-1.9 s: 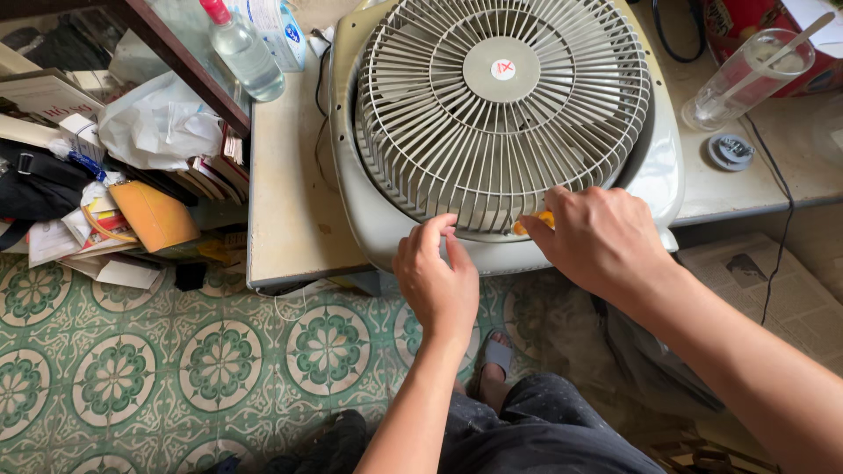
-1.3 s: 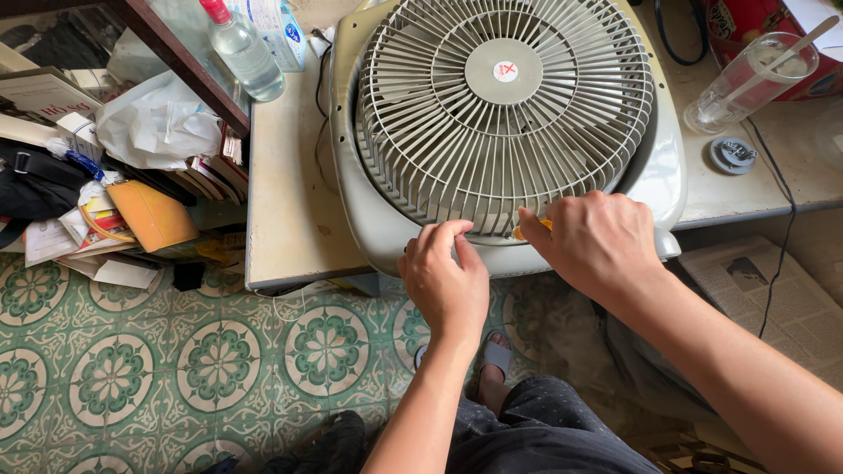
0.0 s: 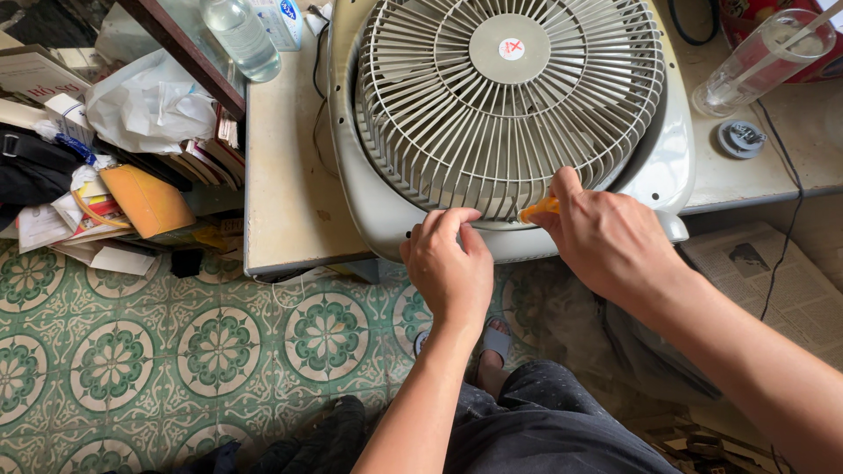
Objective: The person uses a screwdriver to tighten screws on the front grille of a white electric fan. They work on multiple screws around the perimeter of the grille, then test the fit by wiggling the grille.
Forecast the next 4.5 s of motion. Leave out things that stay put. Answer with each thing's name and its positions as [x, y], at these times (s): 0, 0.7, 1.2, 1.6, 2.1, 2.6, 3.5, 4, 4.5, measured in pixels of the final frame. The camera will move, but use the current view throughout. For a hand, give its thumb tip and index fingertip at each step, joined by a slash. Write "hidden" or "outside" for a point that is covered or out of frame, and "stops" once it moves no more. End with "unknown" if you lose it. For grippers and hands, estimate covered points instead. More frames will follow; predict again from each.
left hand: [465, 225]/[473, 217] [463, 225]/[473, 217] [467, 225]/[478, 218] [529, 241]/[521, 220] [542, 234]/[525, 215] [541, 232]/[531, 213] [529, 240]/[520, 214] [519, 237]/[513, 216] [524, 237]/[512, 223]
right hand: [537, 216]/[573, 200] [523, 208]/[586, 229] [519, 204]/[591, 233] [521, 199]/[591, 232] [520, 203]/[590, 238] [534, 243]/[537, 201] [553, 224]/[550, 204] [540, 221]/[567, 210] [526, 214]/[573, 222]

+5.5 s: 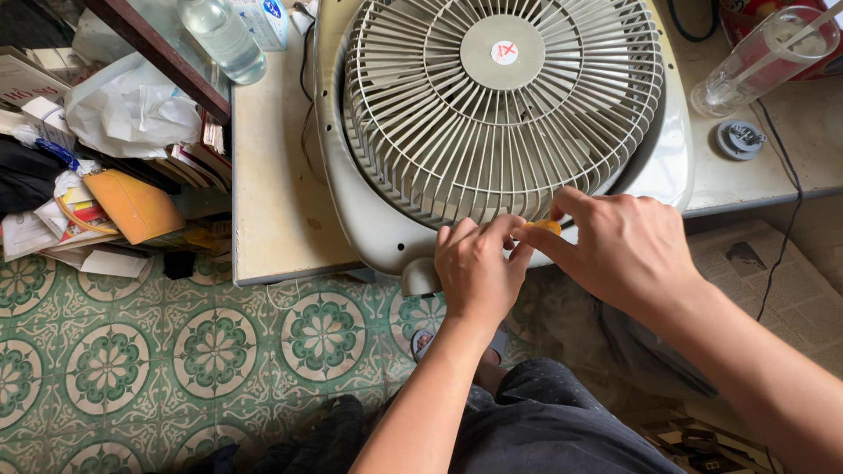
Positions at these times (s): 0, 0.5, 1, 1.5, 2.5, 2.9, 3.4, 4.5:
orange-handled screwdriver: [541, 229] [536, 230] [547, 240] [538, 238] [545, 225] [545, 220] [543, 213] [530, 213]
left hand: [527, 242]/[520, 233] [515, 244]/[509, 223] [498, 246]/[505, 236] [494, 260]/[500, 228] [522, 236]/[502, 245] [518, 244]/[501, 245] [488, 230]/[493, 223] [489, 233]/[494, 221]
right hand: [526, 240]/[571, 225] [563, 248]/[547, 217] [568, 259]/[558, 239] [562, 258]/[550, 236] [573, 235]/[565, 205] [571, 225]/[555, 201] [560, 219]/[565, 199] [515, 202]/[578, 226]

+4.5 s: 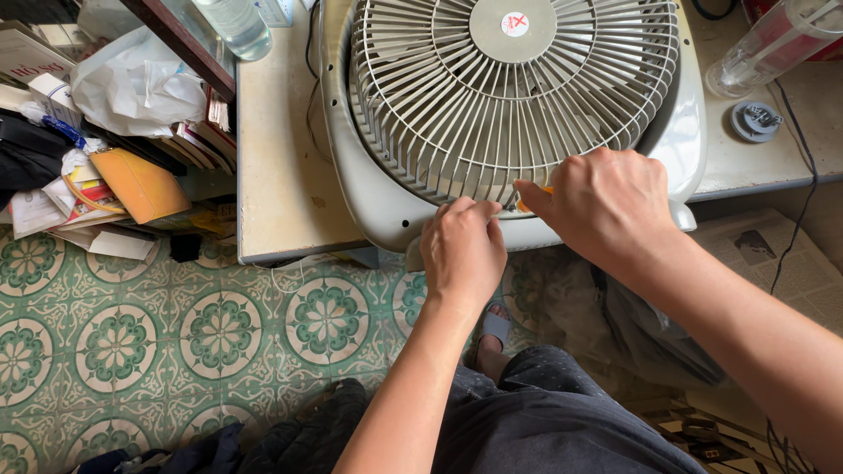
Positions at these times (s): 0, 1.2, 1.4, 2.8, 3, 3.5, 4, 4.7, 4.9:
orange-handled screwdriver: [533, 199] [534, 210] [531, 217] [545, 209] [542, 213] [528, 216] [536, 217] [543, 208] [544, 205]
left hand: [491, 220]/[496, 208] [535, 219]/[524, 200] [537, 220]/[524, 209] [534, 230]/[524, 206] [536, 230]/[523, 213] [537, 226]/[519, 212] [541, 221]/[528, 209] [537, 226]/[524, 205] [535, 227]/[523, 205]
right hand: [518, 188]/[583, 213] [524, 227]/[517, 193] [555, 219]/[524, 201] [523, 213]/[590, 231] [517, 211]/[585, 239] [518, 197]/[580, 230] [558, 211]/[531, 197] [536, 221]/[572, 206] [530, 215]/[574, 208]

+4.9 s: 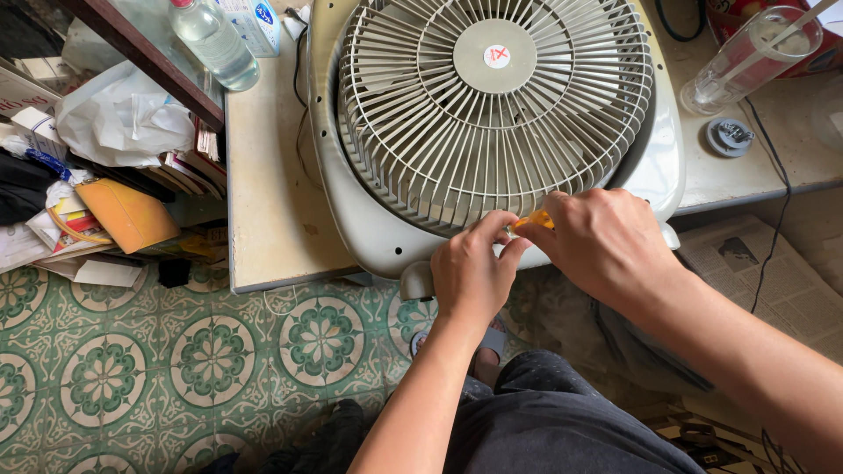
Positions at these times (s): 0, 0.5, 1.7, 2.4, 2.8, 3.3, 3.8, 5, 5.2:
orange-handled screwdriver: [532, 221] [530, 226] [535, 234] [542, 234] [546, 234] [547, 229] [584, 218] [565, 311] [553, 306]
round white fan grille: [495, 84] [495, 84] [495, 84] [495, 84] [495, 84] [495, 84] [492, 114] [488, 138] [486, 139]
left hand: [525, 242]/[512, 221] [522, 241]/[513, 226] [514, 249]/[499, 253] [479, 243]/[485, 214] [479, 244]/[485, 209] [488, 225]/[486, 215] [491, 219]/[488, 236] [487, 191]/[480, 198] [486, 190]/[479, 198]
right hand: [519, 231]/[561, 223] [509, 237]/[570, 238] [556, 246]/[549, 226] [556, 252]/[558, 224] [561, 248]/[562, 221] [562, 240]/[558, 211] [600, 221]/[606, 198] [537, 262]/[518, 235] [531, 259]/[515, 229]

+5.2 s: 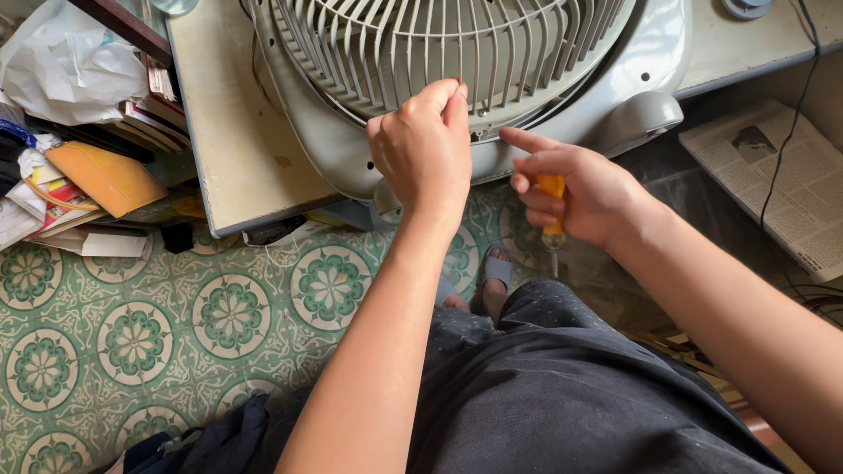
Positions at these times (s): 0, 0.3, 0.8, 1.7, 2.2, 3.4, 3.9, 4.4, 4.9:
orange-handled screwdriver: [552, 215] [537, 199] [522, 194] stops
round white fan grille: [452, 16] [453, 6] outside outside outside outside outside outside outside
left hand: [461, 85]/[456, 98] [460, 89]/[453, 102] [459, 90]/[455, 97] [462, 109]/[451, 87] [473, 125]/[477, 104] [478, 121]/[473, 129] [477, 122]/[475, 128] [471, 119]/[468, 119] [459, 139]/[449, 141]
right hand: [523, 164]/[505, 136] [517, 140]/[497, 130] [501, 131]/[500, 133] [504, 128]/[498, 137] [505, 125]/[506, 138] [503, 129]/[504, 138] stops

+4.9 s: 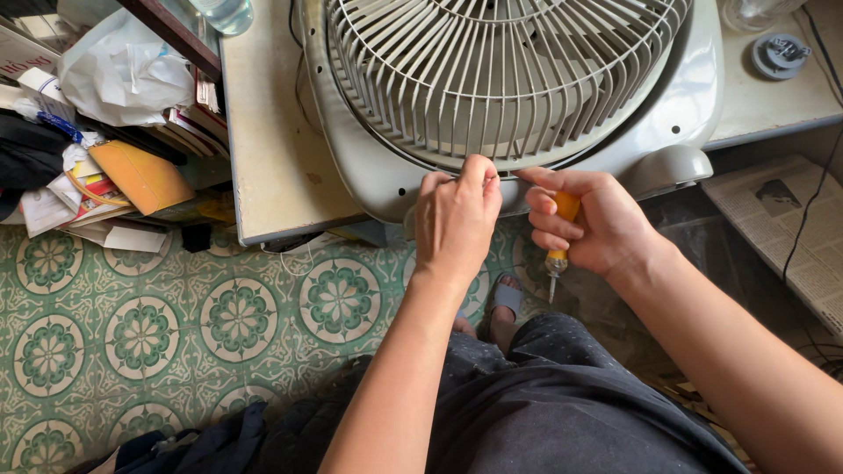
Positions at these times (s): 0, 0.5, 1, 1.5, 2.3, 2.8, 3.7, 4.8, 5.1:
orange-handled screwdriver: [560, 237] [593, 232] hidden hidden hidden hidden hidden hidden hidden
round white fan grille: [508, 29] [508, 29] [506, 31] [500, 41] stops
left hand: [498, 179]/[488, 180] [490, 174]/[481, 176] [478, 168]/[476, 168] [474, 172]/[469, 171] [475, 169]/[471, 166] [474, 172]/[471, 170] stops
right hand: [543, 175]/[538, 180] [575, 186]/[536, 174] [561, 136]/[563, 121] [544, 133]/[558, 125] [543, 141]/[552, 137] [543, 148]/[550, 142] [541, 150]/[549, 144] stops

